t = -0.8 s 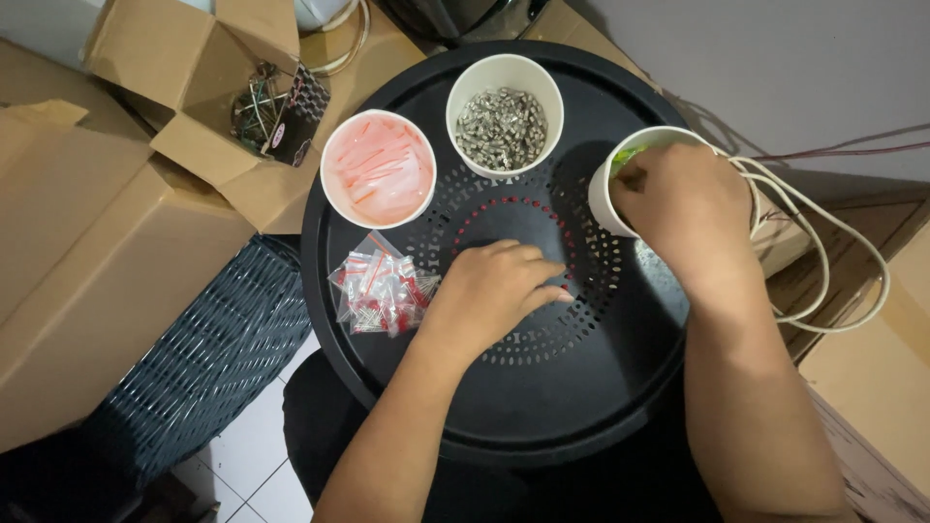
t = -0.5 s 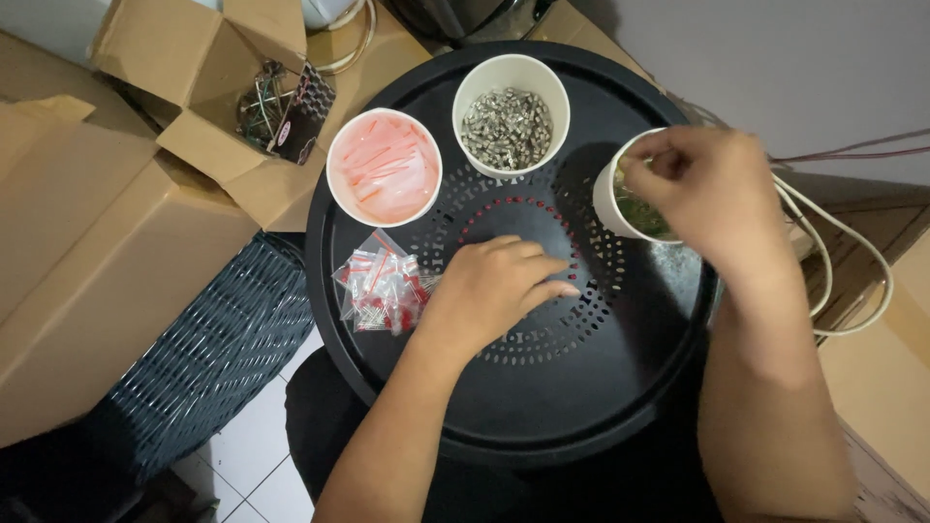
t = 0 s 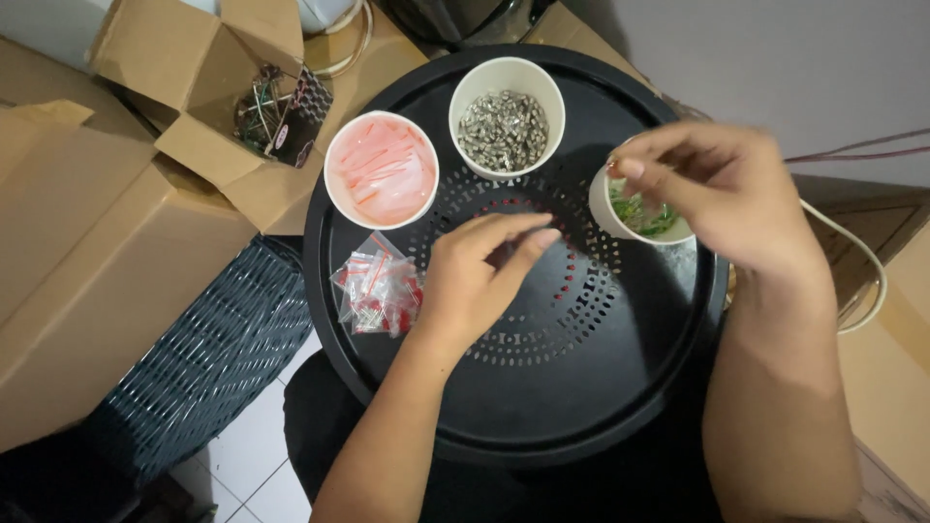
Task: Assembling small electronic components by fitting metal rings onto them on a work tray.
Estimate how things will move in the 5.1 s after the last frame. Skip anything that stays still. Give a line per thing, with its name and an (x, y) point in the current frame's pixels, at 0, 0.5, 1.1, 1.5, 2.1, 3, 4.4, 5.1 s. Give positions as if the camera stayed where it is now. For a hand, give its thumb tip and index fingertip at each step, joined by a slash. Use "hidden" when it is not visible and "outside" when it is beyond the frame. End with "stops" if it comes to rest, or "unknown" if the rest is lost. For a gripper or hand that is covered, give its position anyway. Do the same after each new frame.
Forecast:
small red LED: (612, 164) (549, 225) (557, 297) (557, 300) (550, 303) stops
small green LED: hidden hidden hidden hidden hidden hidden (621, 188) (566, 222)
left hand: (548, 236)/(553, 221) (548, 233)/(541, 224) (550, 304)/(543, 311) (541, 304)/(530, 317) (569, 339)/(551, 293) (573, 314)/(545, 290) (569, 266)/(564, 271) (557, 245)/(544, 213)
right hand: (622, 171)/(615, 160) (579, 229)/(587, 197) (643, 129)/(657, 117) (630, 144)/(648, 138) (634, 205)/(630, 201) (649, 175)/(637, 160) (654, 191)/(641, 189) (589, 227)/(597, 229)

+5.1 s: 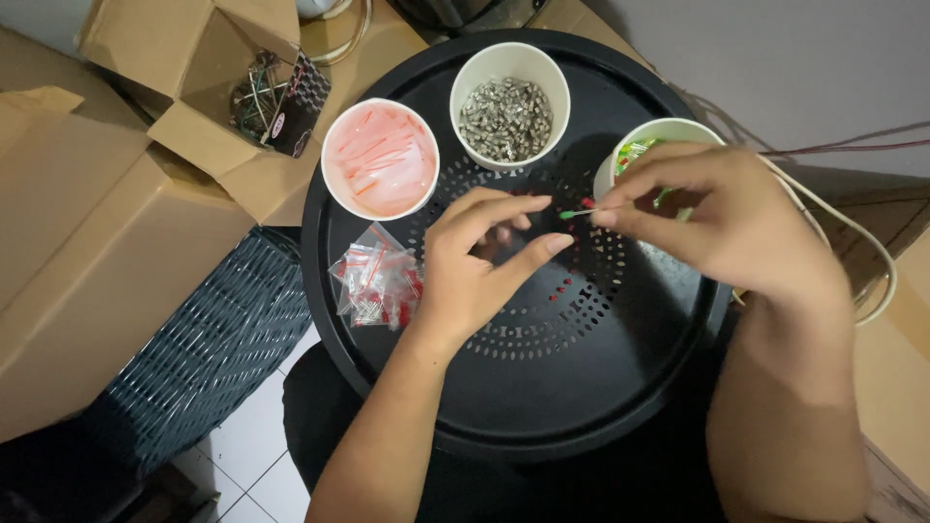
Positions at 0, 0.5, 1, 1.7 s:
small green LED: (571, 214) (559, 230) hidden hidden
left hand: (562, 237)/(548, 204) (549, 228)/(548, 223) (566, 300)/(555, 304) (563, 305)/(544, 311)
right hand: (596, 218)/(604, 220) (568, 245)/(563, 235) (658, 153)/(662, 155) (683, 186)/(671, 187)

